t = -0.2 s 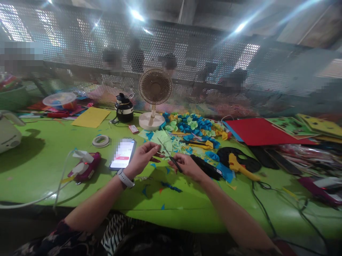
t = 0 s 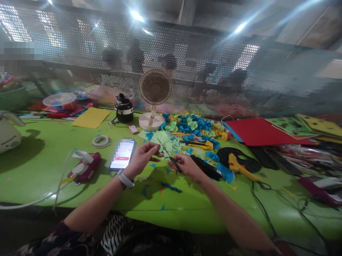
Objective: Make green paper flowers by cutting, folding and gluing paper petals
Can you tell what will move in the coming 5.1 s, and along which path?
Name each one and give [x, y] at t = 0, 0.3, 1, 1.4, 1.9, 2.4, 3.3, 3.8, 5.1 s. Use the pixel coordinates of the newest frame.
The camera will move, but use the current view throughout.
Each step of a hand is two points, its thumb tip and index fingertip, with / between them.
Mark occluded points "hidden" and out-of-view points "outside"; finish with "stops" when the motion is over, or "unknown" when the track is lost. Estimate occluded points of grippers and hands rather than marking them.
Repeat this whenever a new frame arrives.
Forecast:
black-handled scissors: [172, 159] [172, 160] [171, 161] [167, 170] [171, 159] [166, 173] [169, 177] stops
light green paper flower piece: [161, 149] [160, 148] [149, 139] [150, 140] [151, 145] [154, 147] [168, 155] [172, 154] [167, 158]
left hand: [161, 146]/[159, 149] [160, 145]/[158, 148] [148, 135]/[148, 138] [150, 138]/[148, 139] [151, 140]/[152, 142] [155, 143]/[155, 144] [166, 158]/[162, 137] [155, 154]/[152, 151] [167, 154]/[168, 153]
right hand: [165, 164]/[175, 165] [165, 164]/[174, 165] [167, 166]/[175, 167] [170, 176]/[175, 175] [170, 165]/[178, 167] [170, 179]/[171, 172] [169, 155]/[172, 161] [173, 152]/[174, 158] [167, 161]/[173, 166]

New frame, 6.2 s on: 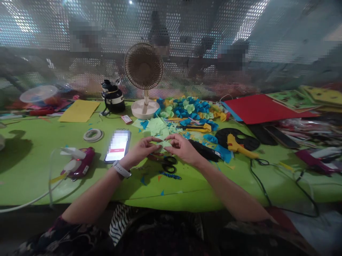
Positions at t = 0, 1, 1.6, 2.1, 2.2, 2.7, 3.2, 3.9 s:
light green paper flower piece: [165, 144] [163, 145] [164, 145] [162, 143] [163, 143] [178, 150] [181, 155] hidden
black stapler: [205, 151] [205, 151] [205, 151] [200, 150] [198, 153] [198, 154] [198, 155] [190, 156]
left hand: [163, 147]/[162, 142] [163, 147]/[159, 148] [162, 146]/[158, 147] [160, 144]/[156, 145] [161, 144]/[159, 145] [180, 152]/[176, 152] [183, 156]/[179, 155] [183, 158]/[177, 152]
right hand: [164, 148]/[166, 141] [165, 146]/[166, 140] [169, 143]/[170, 140] [193, 151]/[190, 143] [192, 154]/[187, 146] [190, 156]/[184, 148] [188, 159]/[184, 147] [167, 139]/[171, 133]

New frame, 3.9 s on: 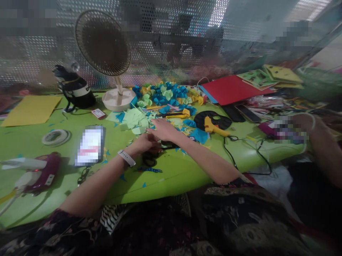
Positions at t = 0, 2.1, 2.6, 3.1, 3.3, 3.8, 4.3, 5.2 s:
light green paper flower piece: hidden hidden hidden [158, 117] [156, 129] [159, 138] [156, 129] [151, 127]
black stapler: [171, 144] [178, 139] [180, 140] [176, 141] [176, 141] [179, 140] [173, 139] [173, 139]
left hand: [164, 146]/[158, 141] [189, 134]/[180, 138] [186, 136]/[183, 139] [159, 117]/[165, 111] [154, 136]/[157, 130] [161, 145]/[161, 139] [152, 132]/[151, 130] [151, 124]/[149, 121]
right hand: [147, 130]/[151, 122] [141, 133]/[142, 129] [149, 139]/[149, 126] [153, 125]/[152, 124] [155, 121]/[155, 123] [169, 144]/[167, 139] [165, 132]/[158, 126] [156, 130]/[154, 125]

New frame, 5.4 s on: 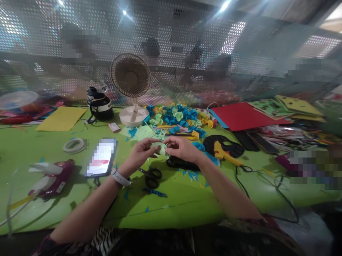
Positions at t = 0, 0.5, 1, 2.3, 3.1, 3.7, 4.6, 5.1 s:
light green paper flower piece: [161, 149] [154, 154] [153, 154] [157, 158] [154, 146] [156, 149] stops
left hand: [161, 146]/[160, 142] [160, 161]/[161, 147] [159, 160]/[159, 149] [158, 167]/[160, 146] [152, 151]/[153, 140] [152, 150]/[155, 144] stops
right hand: [165, 151]/[163, 146] [160, 156]/[157, 150] [156, 155]/[154, 153] [161, 159]/[161, 159] [160, 152]/[160, 152] [159, 150]/[163, 147] stops

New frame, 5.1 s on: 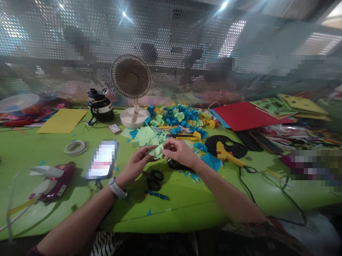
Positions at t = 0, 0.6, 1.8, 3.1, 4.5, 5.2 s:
right hand: [161, 153]/[164, 150] [161, 155]/[161, 153] [160, 153]/[152, 152] [164, 145]/[158, 142] [162, 148]/[157, 146] [163, 150]/[157, 148]

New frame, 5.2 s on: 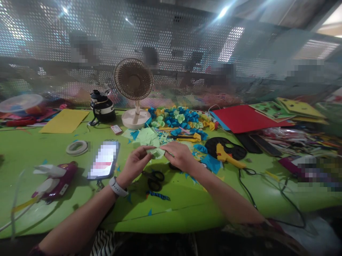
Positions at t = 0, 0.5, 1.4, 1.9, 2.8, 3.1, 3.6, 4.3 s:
light green paper flower piece: [157, 152] [157, 152] [161, 147] [160, 148] [156, 154] [157, 155] [158, 157] [153, 157]
left hand: [156, 154]/[156, 149] [154, 153]/[155, 147] [150, 149]/[153, 144] [151, 150]/[154, 145] [151, 156]/[157, 153] [152, 158]/[157, 155] [153, 166]/[158, 149] [155, 161]/[157, 148]
right hand: [164, 151]/[158, 148] [164, 152]/[159, 150] [165, 147]/[163, 152] [165, 150]/[161, 154] [163, 155]/[158, 154] [162, 156]/[158, 155] [161, 160]/[153, 151] [160, 159]/[153, 148]

